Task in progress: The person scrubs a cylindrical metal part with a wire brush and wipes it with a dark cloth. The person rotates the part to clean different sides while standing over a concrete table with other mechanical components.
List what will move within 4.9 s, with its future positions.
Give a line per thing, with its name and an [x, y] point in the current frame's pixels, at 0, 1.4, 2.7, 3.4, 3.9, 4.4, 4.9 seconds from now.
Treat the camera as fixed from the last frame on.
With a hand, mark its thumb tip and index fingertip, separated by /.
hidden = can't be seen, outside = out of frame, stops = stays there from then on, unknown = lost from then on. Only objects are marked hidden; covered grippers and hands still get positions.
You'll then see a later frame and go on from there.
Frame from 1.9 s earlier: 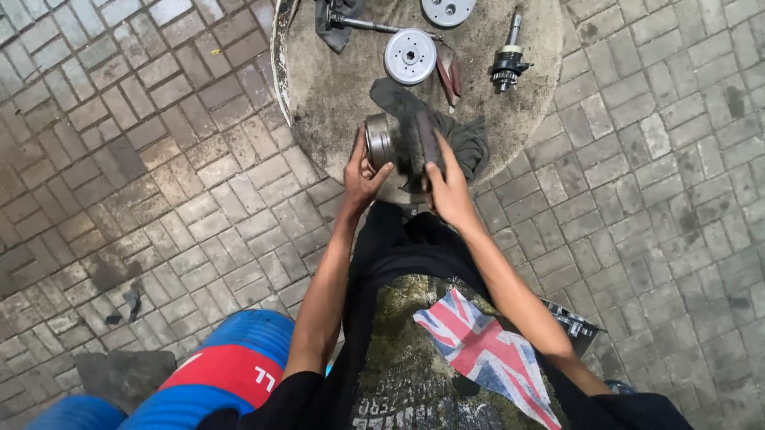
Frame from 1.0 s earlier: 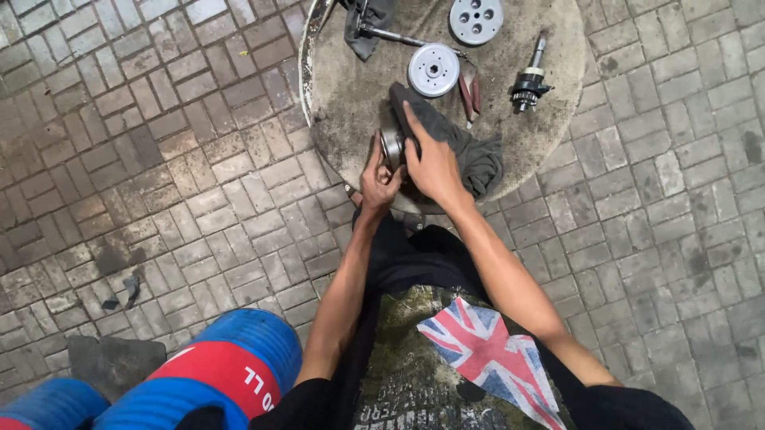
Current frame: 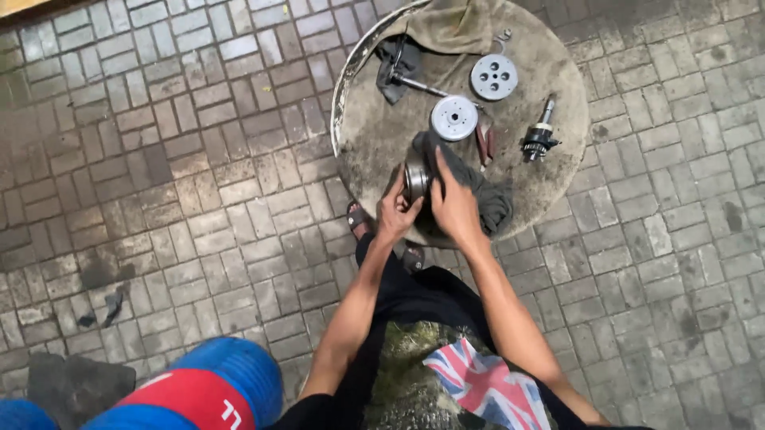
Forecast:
dark wire brush: [432, 161] [435, 185] [430, 151] [434, 181] [435, 179] [433, 170] [433, 161]
right hand: [435, 186]/[433, 147] [441, 207]/[441, 172] [432, 174]/[431, 136] [438, 201]/[438, 166] [438, 201]/[440, 166] [437, 197]/[437, 159] [432, 180]/[431, 145]

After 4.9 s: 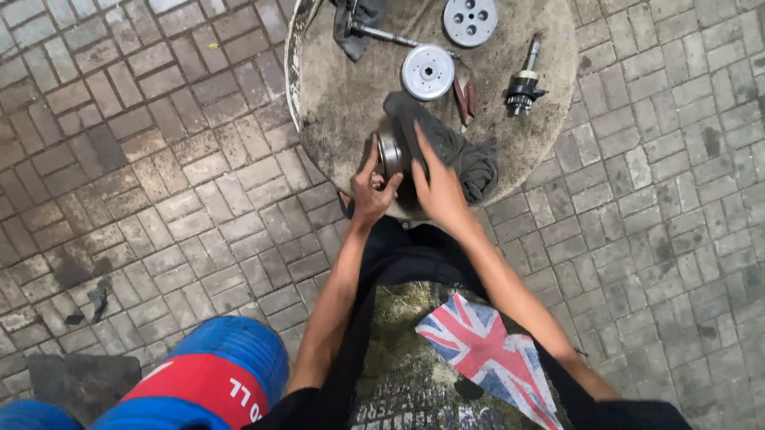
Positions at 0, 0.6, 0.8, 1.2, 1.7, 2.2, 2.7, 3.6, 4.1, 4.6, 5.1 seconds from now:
dark wire brush: [411, 139] [414, 149] [408, 130] [433, 105] [419, 164] [405, 155] [407, 153] [401, 124] [408, 129] [407, 121] [406, 120]
right hand: [412, 160]/[407, 119] [422, 177]/[419, 136] [415, 159]/[412, 116] [439, 126]/[443, 97] [426, 185]/[421, 146] [414, 183]/[403, 138] [418, 181]/[407, 136] [400, 150]/[392, 103] [408, 150]/[405, 110] [407, 148]/[407, 104] [414, 147]/[408, 105]

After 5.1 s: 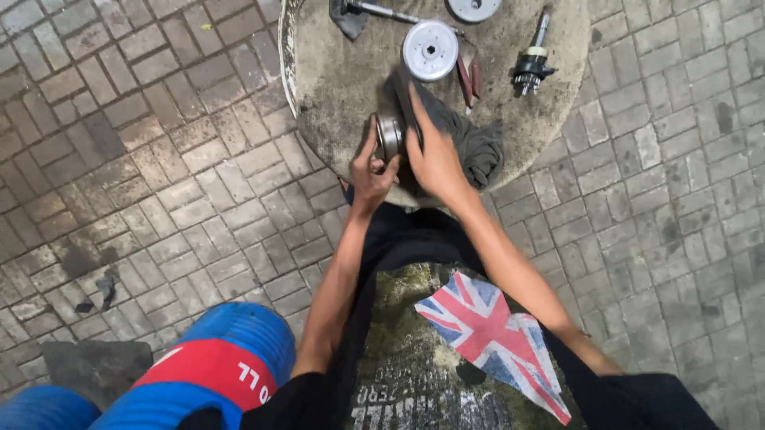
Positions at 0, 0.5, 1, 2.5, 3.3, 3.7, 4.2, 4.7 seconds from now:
dark wire brush: [406, 103] [402, 102] [404, 97] [403, 91] [465, 139] [442, 158] [445, 160] [422, 161]
left hand: [394, 156]/[367, 118] [396, 155]/[369, 118] [399, 154]/[371, 117] [395, 156]/[370, 117] [388, 159]/[365, 118] [412, 167]/[379, 116] [404, 172]/[396, 121] [393, 172]/[396, 125]
right hand: [415, 131]/[408, 85] [405, 135]/[397, 83] [408, 125]/[411, 80] [404, 141]/[400, 93] [467, 165]/[485, 127] [442, 181]/[457, 142] [445, 180]/[458, 141] [429, 187]/[425, 145]

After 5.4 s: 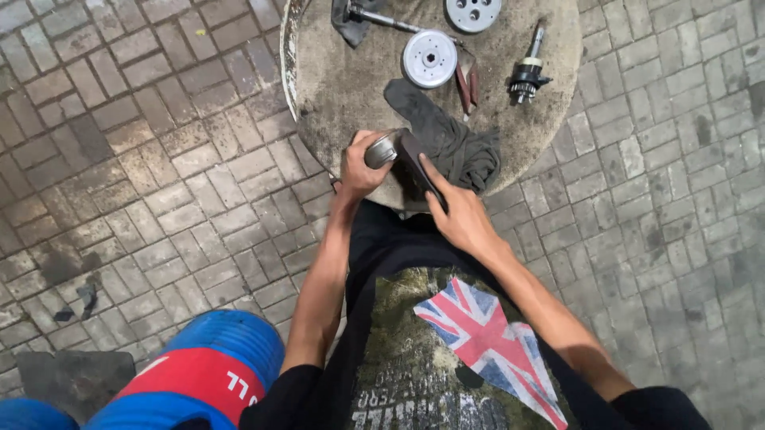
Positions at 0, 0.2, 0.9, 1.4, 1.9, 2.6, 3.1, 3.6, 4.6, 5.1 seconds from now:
dark wire brush: [420, 170] [384, 144] [410, 154] [417, 157] [413, 153] [411, 145] [410, 147] [413, 144] [409, 138] [408, 139]
right hand: [432, 195]/[417, 156] [395, 173]/[382, 132] [418, 178]/[408, 135] [426, 179]/[419, 140] [422, 177]/[413, 134] [417, 168]/[410, 124] [417, 169]/[411, 127] [416, 165]/[411, 121] stops

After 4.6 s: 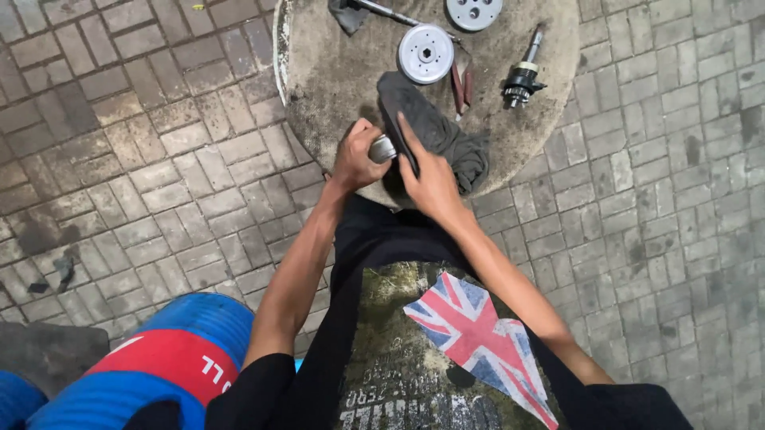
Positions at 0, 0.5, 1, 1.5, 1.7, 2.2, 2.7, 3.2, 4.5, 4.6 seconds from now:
dark wire brush: [398, 135] [397, 136] [396, 133] [394, 133] [408, 162] [409, 163] [409, 164] [411, 167] [392, 133] [400, 149]
left hand: [389, 156]/[381, 147] [391, 159]/[383, 148] [388, 157]/[381, 150] [388, 153]/[382, 145] [395, 157]/[388, 141] [394, 161]/[392, 136] [398, 160]/[389, 142] [396, 162]/[394, 137] [395, 156]/[383, 146] [395, 154]/[384, 146]
right hand: [400, 159]/[397, 114] [401, 160]/[398, 114] [400, 155]/[395, 110] [397, 157]/[393, 112] [413, 186]/[410, 144] [413, 186]/[410, 144] [415, 188]/[411, 146] [412, 195]/[408, 154] [395, 158]/[390, 115] [406, 172]/[401, 129]

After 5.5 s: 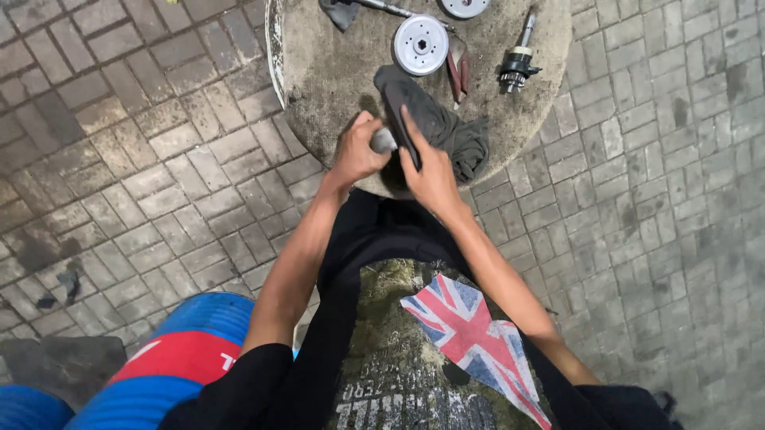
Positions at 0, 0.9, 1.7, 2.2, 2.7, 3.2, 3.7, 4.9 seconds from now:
dark wire brush: [400, 125] [424, 145] [408, 147] [410, 162] [414, 169] [414, 166] [406, 135] [412, 165]
left hand: [392, 150]/[387, 136] [392, 154]/[395, 127] [394, 154]/[389, 136] [395, 155]/[390, 136] [397, 154]/[396, 130] [392, 146]/[390, 121] [394, 155]/[390, 138] [395, 157]/[397, 135]
right hand: [405, 148]/[401, 106] [431, 160]/[434, 130] [412, 168]/[411, 128] [412, 185]/[411, 144] [421, 193]/[420, 153] [415, 186]/[419, 146] [405, 158]/[406, 115] [414, 182]/[418, 146]

